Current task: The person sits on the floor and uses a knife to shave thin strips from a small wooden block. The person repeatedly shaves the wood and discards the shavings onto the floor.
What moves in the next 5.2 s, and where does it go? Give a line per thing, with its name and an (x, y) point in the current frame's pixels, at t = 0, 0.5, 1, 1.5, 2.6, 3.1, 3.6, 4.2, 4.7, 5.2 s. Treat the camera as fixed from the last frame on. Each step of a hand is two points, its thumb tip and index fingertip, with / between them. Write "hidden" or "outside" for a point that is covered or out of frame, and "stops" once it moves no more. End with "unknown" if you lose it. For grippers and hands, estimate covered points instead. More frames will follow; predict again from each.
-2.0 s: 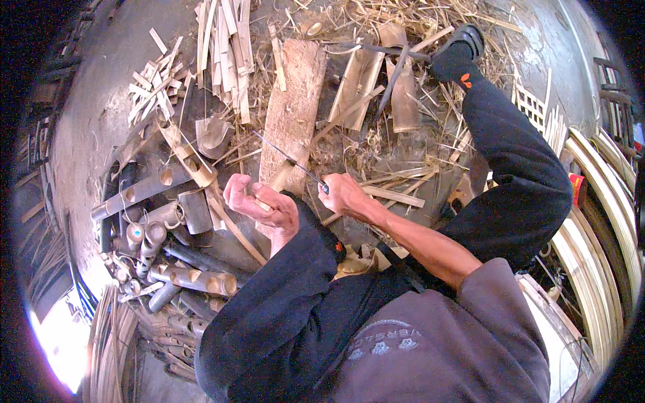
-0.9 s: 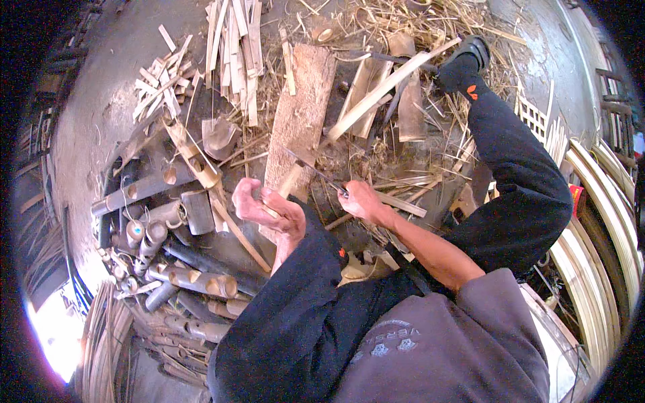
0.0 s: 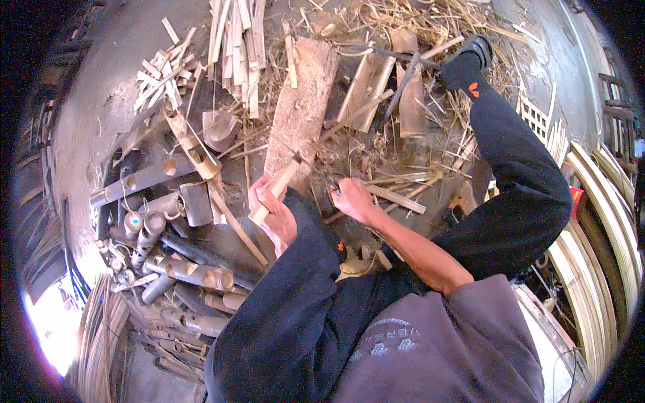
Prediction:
long knife with black handle: (314, 169) (327, 169) (327, 166) (296, 185) (296, 192) (301, 192) (325, 175) (321, 178) (336, 188) (336, 188)
short pale bamboo strip: (275, 189) (267, 178) (257, 168) (267, 195) (260, 201) (262, 197) (274, 199) hidden hidden hidden
left hand: (256, 188)/(266, 177) (246, 169)/(244, 156) (219, 163)/(216, 155) (246, 190)/(258, 180) (244, 192)/(261, 188) (242, 193)/(258, 188) (275, 185)/(277, 183) (195, 109)/(195, 105) (262, 136)/(259, 129) (426, 110)/(434, 87)
right hand: (330, 195)/(337, 195) (339, 196)/(341, 195) (335, 193)/(337, 190) (319, 212)/(323, 202) (321, 212)/(321, 206) (327, 213)/(329, 205) (344, 197)/(346, 190) (341, 188)/(352, 182) (496, 43)/(497, 45) (522, 46)/(523, 48)

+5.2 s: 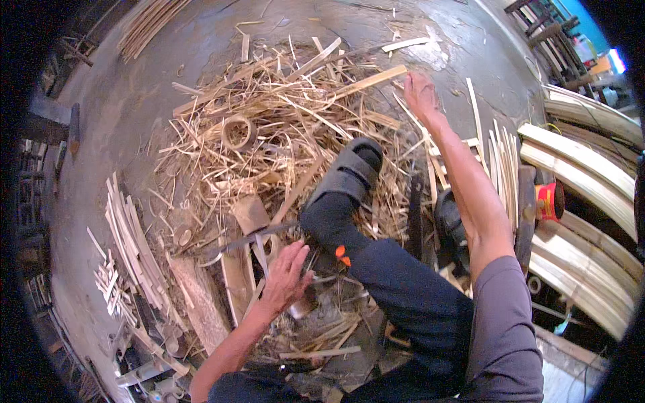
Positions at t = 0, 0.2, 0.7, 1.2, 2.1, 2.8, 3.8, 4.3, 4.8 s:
thin pale bamboo slat: (405, 44) (405, 44) (405, 44) (405, 44) (436, 51) hidden (212, 388) (207, 375) (179, 393)
left hand: (311, 274)/(306, 247) (318, 278)/(307, 254) (319, 281)/(318, 269) (321, 281)/(317, 270) (319, 281)/(321, 272) (322, 280)/(323, 272) (221, 387)/(228, 387) (230, 376)/(238, 375) (199, 383)/(200, 373)
right hand: (405, 79)/(408, 79) (383, 57)/(387, 59) (379, 62)/(391, 56) (390, 68)/(397, 54) (412, 61)/(412, 60) (417, 61)/(416, 54) (198, 345)/(203, 352) (211, 360)/(207, 342) (270, 361)/(278, 351)

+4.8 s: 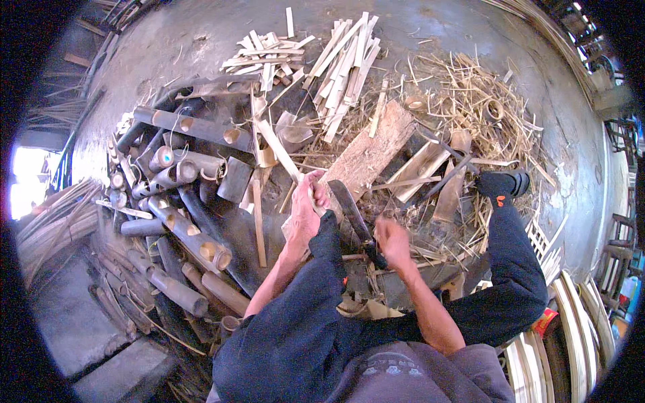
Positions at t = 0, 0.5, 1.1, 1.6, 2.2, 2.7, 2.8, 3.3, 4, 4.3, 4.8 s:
long knife with black handle: (357, 222) (365, 224) (348, 218) (367, 216) (368, 214) (373, 217) (373, 217) (372, 223) (388, 171) (361, 160) (423, 174)
thin pale bamboo slat: (285, 161) (305, 162) (318, 189) (302, 156) hidden hidden hidden hidden hidden hidden hidden
half-round bamboo section: (418, 171) (418, 171) (418, 171) (418, 171) (418, 171) (423, 168) (425, 158) (354, 152) (334, 157) (350, 165) (338, 168)
left hand: (305, 179)/(320, 173) (281, 148)/(296, 144) (307, 189)/(308, 201) (313, 171)/(315, 172) (294, 168)/(298, 165) (324, 202)/(328, 201) (319, 200)/(323, 197) (335, 126)/(345, 134) (348, 172)/(338, 161) (357, 180)/(349, 168) (299, 156)/(300, 157)
right hand: (374, 227)/(380, 227) (372, 257)/(381, 246) (351, 238)/(351, 243) (373, 239)/(372, 248) (373, 243)/(381, 245) (403, 194)/(403, 197) (404, 182)/(401, 185) (368, 233)/(382, 215) (398, 226)/(402, 198) (374, 210)/(374, 185) (404, 211)/(424, 194)

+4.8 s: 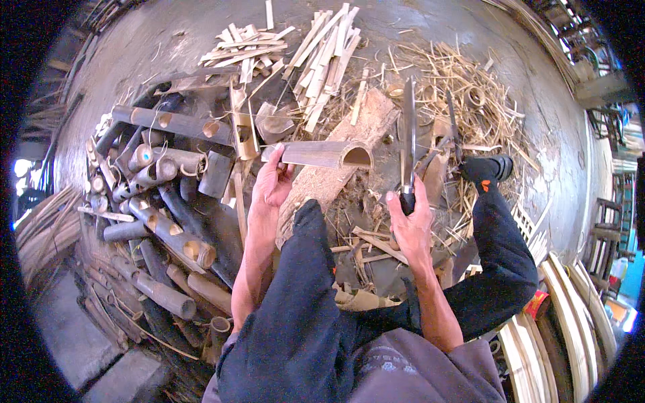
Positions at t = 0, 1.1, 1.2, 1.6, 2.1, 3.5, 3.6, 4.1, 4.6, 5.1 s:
long knife with black handle: (408, 157) (344, 140) (339, 140) (340, 142) (344, 132) (382, 130) (360, 182) (429, 82) (319, 155) (396, 113)
half-round bamboo section: (321, 155) (324, 145) (323, 146) (331, 145) (352, 135) (412, 121) stops
dark-skinned bamboo strip: hidden hidden hidden hidden hidden (326, 134) (304, 124) (270, 177) (292, 176) (290, 186)
left hand: (279, 146)/(280, 147) (329, 162)/(324, 151) (328, 163)/(323, 153) (329, 161)/(325, 152) (342, 159)/(336, 152) (333, 142)/(328, 139) (314, 131)/(315, 128) (276, 179)/(278, 169) (299, 201)/(303, 194) (286, 228)/(295, 209)
right hand: (390, 196)/(409, 178) (359, 189)/(353, 174) (356, 189)/(350, 175) (352, 187)/(346, 173) (357, 182)/(363, 168) (395, 174)/(401, 166) (371, 209)/(377, 203) (368, 129)/(371, 116) (350, 183)/(355, 169) (402, 139)/(410, 138)

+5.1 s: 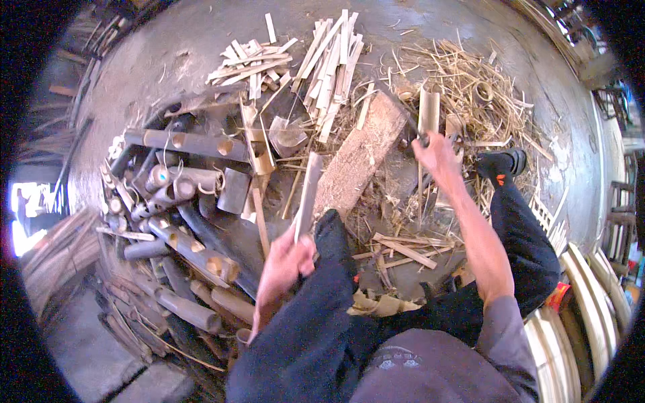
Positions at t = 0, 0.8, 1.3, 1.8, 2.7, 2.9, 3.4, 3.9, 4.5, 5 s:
long knife with black handle: (406, 118) (368, 159) (316, 200) (356, 168) (358, 168) (323, 198) (354, 151) (332, 185) (423, 123) (381, 196)
dark-skinned bamboo strip: (307, 198) (313, 202) (326, 168) (331, 180) (338, 178) (334, 172) (343, 182) (339, 164) (272, 166) (320, 173)
left hand: (306, 239)/(314, 221) (309, 204)/(328, 184) (328, 206)/(327, 205) (325, 201)/(328, 199) (338, 193)/(339, 180) (337, 202)/(336, 196) (341, 215)/(342, 202) (342, 205)/(341, 185) (314, 204)/(301, 178) (286, 159)/(294, 150)
right hand: (414, 144)/(422, 142) (363, 174)/(370, 175) (358, 211)/(359, 198) (380, 195)/(384, 184) (388, 190)/(395, 178) (365, 204)/(368, 191) (380, 176)/(386, 172) (370, 198)/(376, 191) (433, 157)/(443, 164) (391, 232)/(395, 210)

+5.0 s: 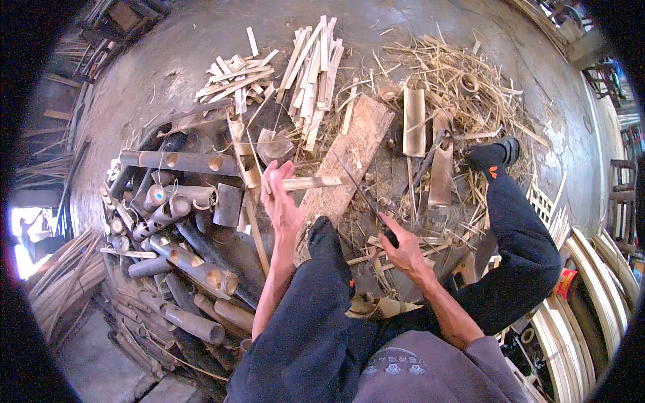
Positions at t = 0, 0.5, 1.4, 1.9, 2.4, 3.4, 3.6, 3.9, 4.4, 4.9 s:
long knife with black handle: (368, 199) (326, 197) (331, 199) (339, 194) (334, 201) (360, 180) (368, 176) (360, 178) (351, 176) (345, 183)
dark-skinned bamboo strip: (304, 183) (315, 192) (315, 189) (311, 189) (322, 191) (272, 171) (292, 161) (303, 165) (332, 186) (341, 193)
left hand: (269, 173)/(277, 163) (286, 192)/(299, 201) (286, 188)/(298, 198) (285, 187)/(297, 196) (298, 195)/(303, 194) (284, 170)/(279, 158) (295, 164)/(288, 150) (314, 169)/(304, 157) (342, 188)/(333, 174) (346, 202)/(343, 183)
right hand: (381, 235)/(384, 213) (341, 220)/(351, 220) (349, 225)/(359, 225) (353, 228)/(363, 226) (350, 225)/(361, 224) (364, 216)/(368, 196) (367, 222)/(376, 185) (364, 220)/(366, 182) (366, 198)/(363, 221) (364, 202)/(357, 233)

